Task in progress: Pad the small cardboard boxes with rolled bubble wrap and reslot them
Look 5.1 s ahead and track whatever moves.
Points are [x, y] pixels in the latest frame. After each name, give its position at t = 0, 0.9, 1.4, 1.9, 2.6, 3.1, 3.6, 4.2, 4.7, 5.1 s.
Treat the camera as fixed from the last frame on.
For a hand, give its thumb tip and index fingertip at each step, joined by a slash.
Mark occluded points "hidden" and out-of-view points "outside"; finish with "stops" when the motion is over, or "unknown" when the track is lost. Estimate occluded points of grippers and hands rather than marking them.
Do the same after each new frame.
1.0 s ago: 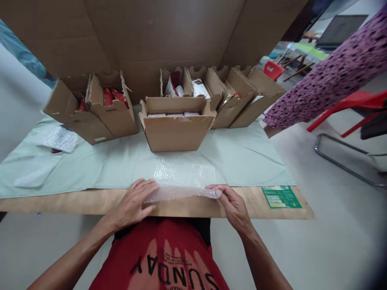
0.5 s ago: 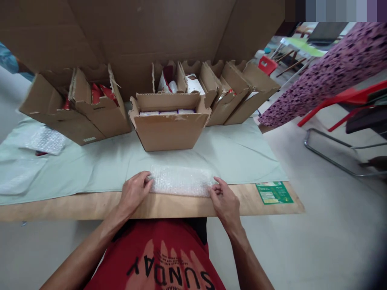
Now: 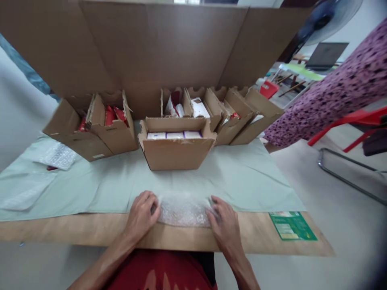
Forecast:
bubble wrap sheet: [184, 212] [184, 121] [178, 141] [181, 138] [148, 106] stops
small cardboard box with white packs: [177, 147] [177, 147] [177, 147] [177, 147] [178, 151] [167, 156] [129, 161] [143, 144] [147, 120] [141, 109]
left hand: [156, 205]/[156, 208] [147, 133]/[149, 135] unknown
right hand: [211, 210]/[211, 211] [216, 125]/[204, 119] [203, 133]/[196, 136] unknown

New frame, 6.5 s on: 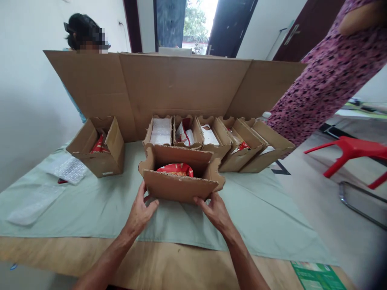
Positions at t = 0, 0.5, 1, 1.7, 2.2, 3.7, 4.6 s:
bubble wrap sheet: [68, 169] [68, 169] [69, 167] [121, 227] [131, 251] [166, 228] [162, 247]
left hand: [157, 200]/[148, 180] [153, 200]/[144, 180] [79, 181]/[79, 174] [113, 258]/[119, 248] [90, 224]/[100, 215] [143, 227]/[152, 215] [149, 248]/[156, 230]
right hand: [197, 198]/[199, 192] [197, 195]/[200, 188] [208, 208]/[211, 201] [173, 240]/[175, 207] outside/[160, 283] [194, 233]/[192, 238] [184, 256]/[177, 245]

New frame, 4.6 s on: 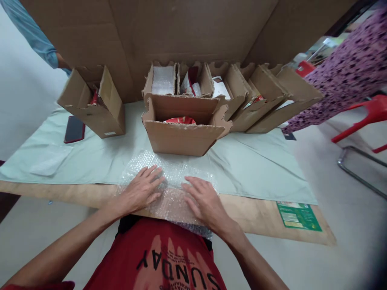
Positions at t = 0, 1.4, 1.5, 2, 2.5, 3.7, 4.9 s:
bubble wrap sheet: [169, 189] [177, 187] [177, 187] [181, 185] [186, 184] [179, 209] [172, 185]
left hand: [158, 191]/[164, 179] [165, 178]/[169, 166] [165, 181]/[167, 167] [153, 204]/[156, 185] [136, 195]/[142, 193] [143, 161]/[148, 160] [164, 202]/[169, 194]
right hand: [189, 195]/[183, 188] [180, 177]/[179, 164] [180, 178]/[181, 164] [234, 215]/[219, 202] [236, 203]/[231, 204] [205, 230]/[204, 203] [177, 186]/[188, 166]

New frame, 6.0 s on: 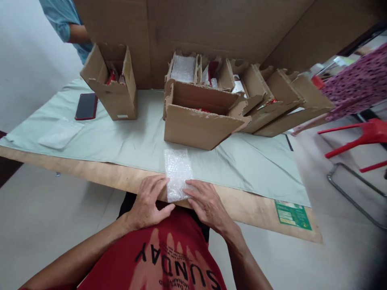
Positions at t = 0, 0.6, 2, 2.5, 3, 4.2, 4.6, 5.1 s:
small cardboard box with red packets: [203, 118] [203, 118] [203, 118] [203, 118] [203, 118] [203, 118] [210, 115] [209, 114]
bubble wrap sheet: [178, 175] [181, 180] [183, 189] [181, 185] [182, 177] [199, 180] [235, 90] [199, 107]
left hand: [169, 200]/[172, 180] [168, 187]/[167, 169] [168, 199]/[174, 191] [175, 212]/[176, 200] [171, 184]/[174, 178] [186, 183]/[194, 167] [180, 119]/[193, 101] [183, 117]/[198, 105]
right hand: [191, 201]/[181, 193] [180, 167]/[174, 161] [178, 173]/[176, 165] [188, 208]/[180, 202] [188, 197]/[183, 189] [214, 178]/[209, 172] [239, 111]/[241, 109] unknown

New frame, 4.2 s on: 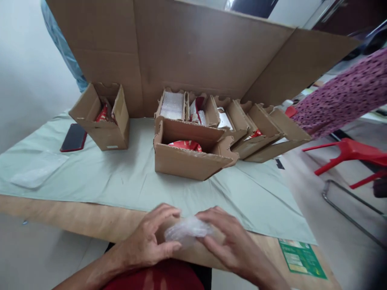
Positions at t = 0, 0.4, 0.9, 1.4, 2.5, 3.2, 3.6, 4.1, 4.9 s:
small cardboard box with red packets: [192, 151] [196, 152] [195, 151] hidden [151, 160] [147, 146] [136, 112] stops
bubble wrap sheet: [187, 230] [215, 138] [182, 152] [151, 166] [151, 166] [151, 166] [151, 166] [151, 166] hidden
small cardboard box with red and white packets: [103, 118] [103, 118] [103, 118] [103, 118] [103, 118] [103, 118] [103, 118] [103, 118] [105, 141]
left hand: [173, 233]/[181, 213] [166, 157]/[177, 143] [169, 155]/[183, 146] unknown
right hand: [204, 229]/[198, 220] [224, 147]/[226, 144] unknown

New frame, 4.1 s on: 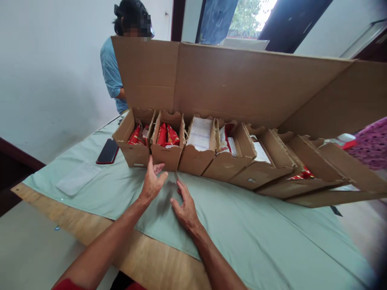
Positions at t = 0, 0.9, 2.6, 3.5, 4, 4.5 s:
small cardboard box with red and white packets: [134, 139] [136, 166] [209, 194] stops
small bubble wrap sheet: [77, 179] [77, 179] [89, 181] [198, 258] [176, 252] [182, 261]
left hand: [166, 171]/[154, 154] [141, 189]/[146, 193] [82, 182]/[83, 181] [196, 266]/[182, 261] [173, 222]/[168, 219] [167, 232]/[165, 225]
right hand: [171, 200]/[174, 182] [176, 203]/[172, 196] unknown

